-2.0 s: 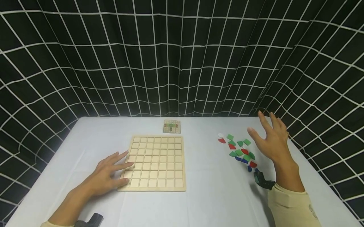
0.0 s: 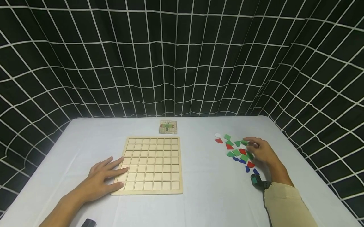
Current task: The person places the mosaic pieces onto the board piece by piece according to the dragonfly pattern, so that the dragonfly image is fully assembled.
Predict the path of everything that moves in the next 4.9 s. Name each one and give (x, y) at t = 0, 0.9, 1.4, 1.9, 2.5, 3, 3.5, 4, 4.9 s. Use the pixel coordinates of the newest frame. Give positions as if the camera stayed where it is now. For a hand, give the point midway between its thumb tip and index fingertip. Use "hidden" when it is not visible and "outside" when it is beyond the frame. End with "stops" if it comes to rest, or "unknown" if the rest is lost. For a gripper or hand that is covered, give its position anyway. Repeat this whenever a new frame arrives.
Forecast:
white round eye piece: (242, 147) (243, 146) (244, 145) (244, 146) (243, 145) (246, 141) (246, 135) (229, 134) (187, 131)
right hand: (249, 144) (246, 146) (249, 143) (250, 143) (246, 147) (249, 142) (249, 136) (233, 135) (190, 132)

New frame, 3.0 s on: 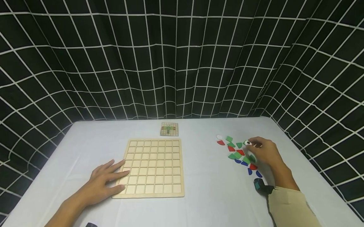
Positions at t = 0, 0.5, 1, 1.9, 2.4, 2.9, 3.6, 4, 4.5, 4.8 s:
white round eye piece: (248, 143) (248, 137) (231, 136) (187, 133) (172, 135) (155, 139) (146, 145) (146, 148) stops
right hand: (251, 144) (251, 138) (234, 137) (191, 134) (175, 136) (158, 139) (149, 145) (149, 148) (149, 149) (150, 146)

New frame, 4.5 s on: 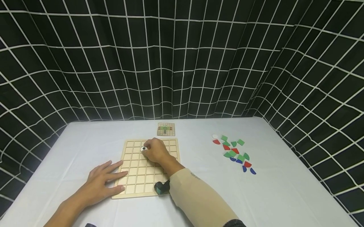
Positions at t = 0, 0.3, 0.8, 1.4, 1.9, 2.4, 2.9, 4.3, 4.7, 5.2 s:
right hand: (146, 148) (148, 146) (159, 135) (196, 127) (215, 120) (220, 122) (219, 131) (216, 134) (215, 136) (215, 138)

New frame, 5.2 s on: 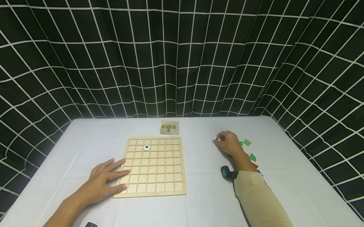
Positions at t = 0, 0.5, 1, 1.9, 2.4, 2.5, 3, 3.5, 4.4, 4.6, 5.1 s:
white round eye piece: (217, 139) (217, 133) (217, 127) (175, 128) (158, 130) (156, 131) (155, 138) (154, 146) stops
right hand: (220, 138) (219, 133) (220, 127) (178, 128) (160, 130) (159, 130) (157, 138) (156, 145) (157, 139) (159, 135) (180, 136)

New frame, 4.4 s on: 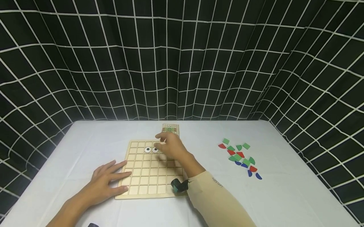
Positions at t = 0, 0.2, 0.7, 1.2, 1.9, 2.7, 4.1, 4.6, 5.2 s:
right hand: (158, 141) (161, 137) (183, 137) (214, 130) (236, 126) (236, 139) (235, 157) stops

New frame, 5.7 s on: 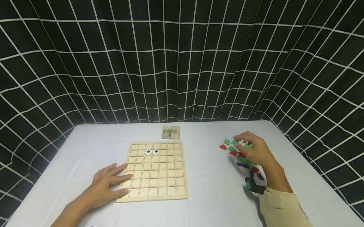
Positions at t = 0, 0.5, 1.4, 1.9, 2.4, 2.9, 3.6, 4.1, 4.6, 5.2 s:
green quarter-circle piece: (235, 143) (225, 131) (177, 136) (158, 143) (153, 148) (148, 155) (148, 159) stops
right hand: (237, 143) (228, 132) (180, 137) (161, 143) (155, 148) (151, 155) (149, 159) (150, 159) (151, 149) (171, 148)

